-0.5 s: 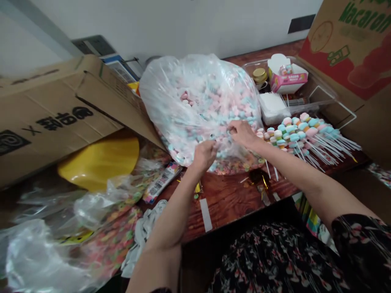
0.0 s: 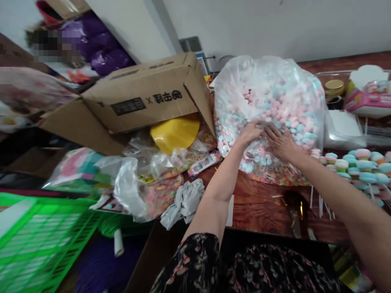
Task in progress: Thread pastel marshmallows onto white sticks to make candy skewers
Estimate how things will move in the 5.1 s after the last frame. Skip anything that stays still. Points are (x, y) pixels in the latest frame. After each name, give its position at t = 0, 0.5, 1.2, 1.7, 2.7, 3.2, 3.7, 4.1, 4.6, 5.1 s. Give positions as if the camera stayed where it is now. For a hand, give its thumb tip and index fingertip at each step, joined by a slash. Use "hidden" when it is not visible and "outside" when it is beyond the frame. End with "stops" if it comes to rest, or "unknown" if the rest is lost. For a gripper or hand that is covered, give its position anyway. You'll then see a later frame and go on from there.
large clear bag of pastel marshmallows: (269, 118) (276, 123) (272, 117) (270, 114) (276, 118) stops
crumpled grey cloth: (183, 202) (183, 202) (193, 197) (273, 133) (264, 140) stops
stack of printed candy wrappers: (205, 164) (205, 164) (205, 164) (205, 164) (215, 157) (215, 159) (201, 168) (249, 203) (272, 212) (263, 222)
left hand: (265, 131)/(266, 125) (194, 175)/(197, 175) (187, 206)/(190, 196) (257, 143)/(260, 142) (210, 168)/(210, 159) (213, 171)/(208, 162) (206, 171)/(202, 165) (252, 210)/(252, 193) (289, 230)/(278, 205) (276, 230)/(271, 219)
right hand: (267, 146)/(261, 132) (268, 152)/(265, 145) (265, 163)/(257, 155) (265, 163)/(260, 155) (278, 231)/(265, 218) (289, 225)/(278, 214) (280, 216)/(271, 209) (254, 207)/(250, 189) (277, 215)/(280, 220) (279, 226)/(274, 218)

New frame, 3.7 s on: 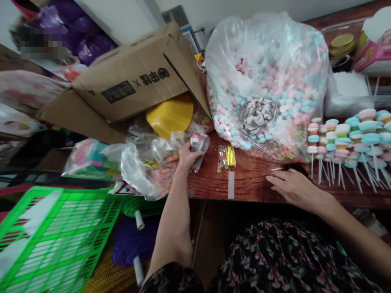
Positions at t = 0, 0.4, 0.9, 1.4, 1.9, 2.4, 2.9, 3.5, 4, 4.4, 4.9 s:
stack of printed candy wrappers: (199, 150) (245, 175) (268, 183) (260, 193) (260, 189) (233, 167) (213, 144) (207, 147) stops
stack of printed candy wrappers: hidden hidden hidden hidden (294, 205) (321, 174) (286, 173) (280, 179) (271, 170) (266, 166) (268, 165)
left hand: (203, 152)/(198, 146) (247, 180)/(246, 166) (282, 195)/(273, 176) (271, 197)/(267, 189) (278, 196)/(270, 184) (239, 178)/(232, 161) (221, 143)/(213, 132) (273, 181)/(275, 177) (249, 166)/(256, 155) (256, 173)/(263, 165) (262, 173)/(269, 170)
right hand: (275, 185)/(267, 180) (247, 177)/(244, 161) (271, 183)/(274, 187) (273, 193)/(269, 187) (284, 184)/(284, 182) (336, 159)/(341, 156) (288, 164)/(289, 159) (284, 173)/(286, 152) (296, 184)/(288, 174) (296, 177)/(289, 174) (315, 171)/(306, 166)

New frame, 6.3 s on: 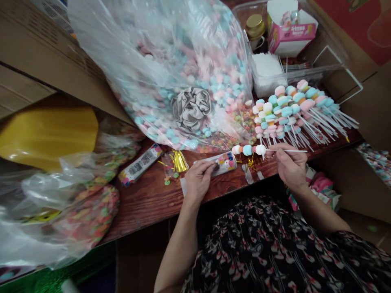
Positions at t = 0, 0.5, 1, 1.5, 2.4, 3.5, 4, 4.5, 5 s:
pastel marshmallow skewer: (260, 150) (248, 158) (239, 156) (235, 160) (230, 165) (221, 170) (219, 180) (220, 182) (211, 189)
single clear printed candy wrapper: (221, 161) (221, 163) (218, 166) (222, 169) (222, 170) (218, 174) (216, 188) (216, 194) (208, 201)
left hand: (214, 166)/(217, 164) (213, 167)/(216, 165) (211, 171)/(214, 169) (230, 181)/(232, 167) (233, 181)/(230, 170) (233, 184)/(232, 175) (227, 184)/(230, 164) (219, 181)/(227, 184) (218, 183)/(217, 191)
right hand: (277, 151)/(271, 149) (263, 155)/(257, 155) (252, 150)/(247, 152) (250, 153)/(243, 155) (238, 158)/(234, 163) (225, 168)/(226, 174) (223, 164)/(224, 170) (225, 177)/(215, 168) (222, 178)/(213, 178)

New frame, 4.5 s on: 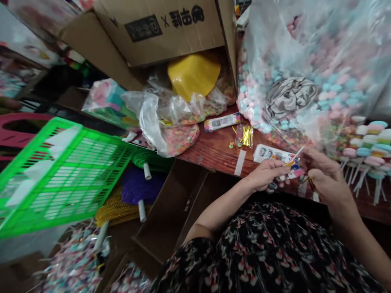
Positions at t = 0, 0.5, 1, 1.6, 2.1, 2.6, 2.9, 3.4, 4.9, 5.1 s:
pastel marshmallow skewer: (286, 170) (280, 170) (288, 163) (295, 156) (309, 161) (302, 159) (300, 162) (299, 157) (291, 187) (289, 172)
gold twist tie: hidden hidden hidden hidden (308, 160) (303, 158) (303, 160) (300, 160) (291, 191) (296, 185)
left hand: (297, 168)/(294, 176) (289, 170)/(280, 176) (291, 181)/(286, 184) (294, 160)/(289, 166) (306, 164)/(302, 172) (297, 163)/(295, 171) (302, 165)/(298, 173) (299, 158)/(294, 165) (292, 207)/(288, 195) (291, 175)/(285, 175)
right hand: (299, 169)/(295, 155) (298, 168)/(291, 162) (296, 179)/(293, 184) (332, 184)/(327, 186) (320, 172)/(308, 166) (309, 165)/(310, 163) (308, 162)/(307, 164) (304, 166)/(298, 163) (299, 195)/(296, 192) (296, 178)/(293, 175)

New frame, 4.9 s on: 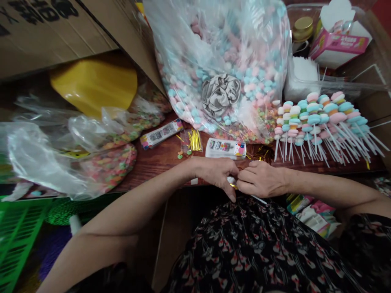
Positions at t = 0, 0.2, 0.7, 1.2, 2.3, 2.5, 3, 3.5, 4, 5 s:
pastel marshmallow skewer: (233, 182) (231, 168) (243, 160) (235, 162) (233, 167) (231, 167) (234, 173) (224, 172) (229, 164) (223, 167)
single clear printed candy wrapper: hidden hidden (239, 163) (234, 166) (231, 174) (230, 173) (230, 179) (221, 180) (227, 166) (221, 173)
gold twist tie: (234, 186) (237, 179) (244, 161) (237, 157) (235, 156) (233, 155) (239, 166) hidden hidden (227, 158)
left hand: (236, 201)/(231, 192) (232, 171)/(226, 173) (244, 163)/(239, 173) (238, 153)/(236, 164) (233, 160)/(235, 162) (232, 158)/(233, 158) (238, 164)/(239, 170) (233, 164)/(230, 169) (235, 168)/(232, 173) (227, 162)/(227, 164)
right hand: (241, 187)/(241, 185) (240, 171)/(238, 169) (244, 158)/(246, 161) (243, 158)/(238, 160) (238, 162)/(231, 159) (237, 163)/(239, 160) (239, 163)/(238, 166) (242, 165)/(229, 162) (237, 161)/(232, 165) (229, 159)/(223, 157)

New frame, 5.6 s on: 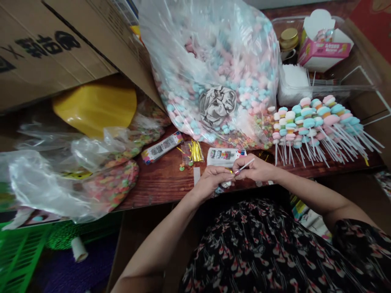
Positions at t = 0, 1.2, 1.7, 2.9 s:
pastel marshmallow skewer: (229, 178) (222, 167) (189, 209) hidden
single clear printed candy wrapper: (224, 184) (221, 162) (187, 211) hidden
gold twist tie: (232, 172) (222, 174) (196, 202) hidden
left hand: (234, 176)/(234, 179) (227, 172)/(231, 168) (195, 209)/(196, 205) (187, 218)/(181, 225)
right hand: (234, 176)/(238, 178) (225, 167)/(226, 173) (213, 201)/(211, 198) (255, 184)/(253, 185)

